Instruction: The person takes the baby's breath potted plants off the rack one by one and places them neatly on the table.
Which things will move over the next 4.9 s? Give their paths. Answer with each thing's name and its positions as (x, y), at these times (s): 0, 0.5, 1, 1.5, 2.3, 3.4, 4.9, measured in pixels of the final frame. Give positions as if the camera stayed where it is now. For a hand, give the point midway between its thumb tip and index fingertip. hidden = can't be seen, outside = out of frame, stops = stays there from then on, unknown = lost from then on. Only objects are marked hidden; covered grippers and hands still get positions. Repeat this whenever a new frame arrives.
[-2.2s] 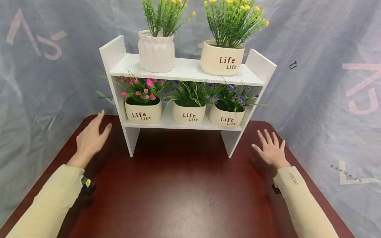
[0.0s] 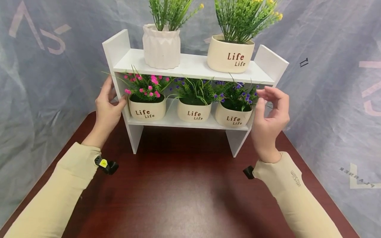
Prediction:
right hand: (264, 91) (237, 72) (219, 64) (208, 61) (190, 50) (172, 41) (166, 30)

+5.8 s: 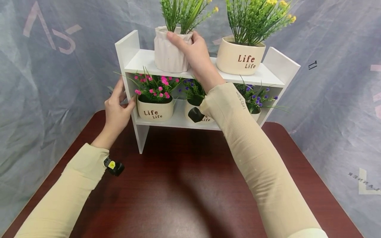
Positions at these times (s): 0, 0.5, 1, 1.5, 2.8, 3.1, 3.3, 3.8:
white ribbed pot with yellow flowers: (173, 42) (175, 41) (179, 39) (181, 41) (182, 115) (184, 122) (186, 125) (191, 137)
right hand: (173, 33) (174, 33) (180, 31) (183, 42) (186, 116) (186, 127) (188, 126) (191, 136)

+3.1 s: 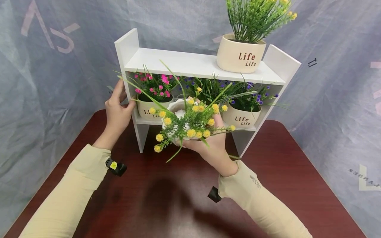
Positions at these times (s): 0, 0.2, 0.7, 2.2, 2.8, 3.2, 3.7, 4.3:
white ribbed pot with yellow flowers: (185, 120) (187, 124) (192, 135) (220, 155) (225, 159) (230, 161) (234, 164) (235, 166)
right hand: (187, 126) (189, 124) (192, 134) (221, 155) (226, 156) (232, 159) (236, 164) (241, 167)

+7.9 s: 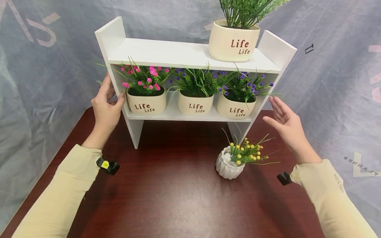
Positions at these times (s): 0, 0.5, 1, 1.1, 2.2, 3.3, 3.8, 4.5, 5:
left hand: (117, 80) (117, 81) (117, 81) (117, 81) (117, 81) (89, 44) (132, 17) (173, 13) (190, 1)
right hand: (270, 106) (273, 95) (280, 84) (281, 83) (277, 73) stops

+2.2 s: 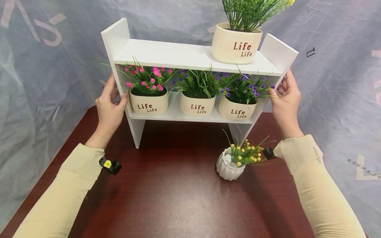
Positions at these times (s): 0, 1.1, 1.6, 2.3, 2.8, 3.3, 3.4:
left hand: (121, 81) (96, 45) (138, 19) (178, 15) (195, 4) (207, 15) (208, 15)

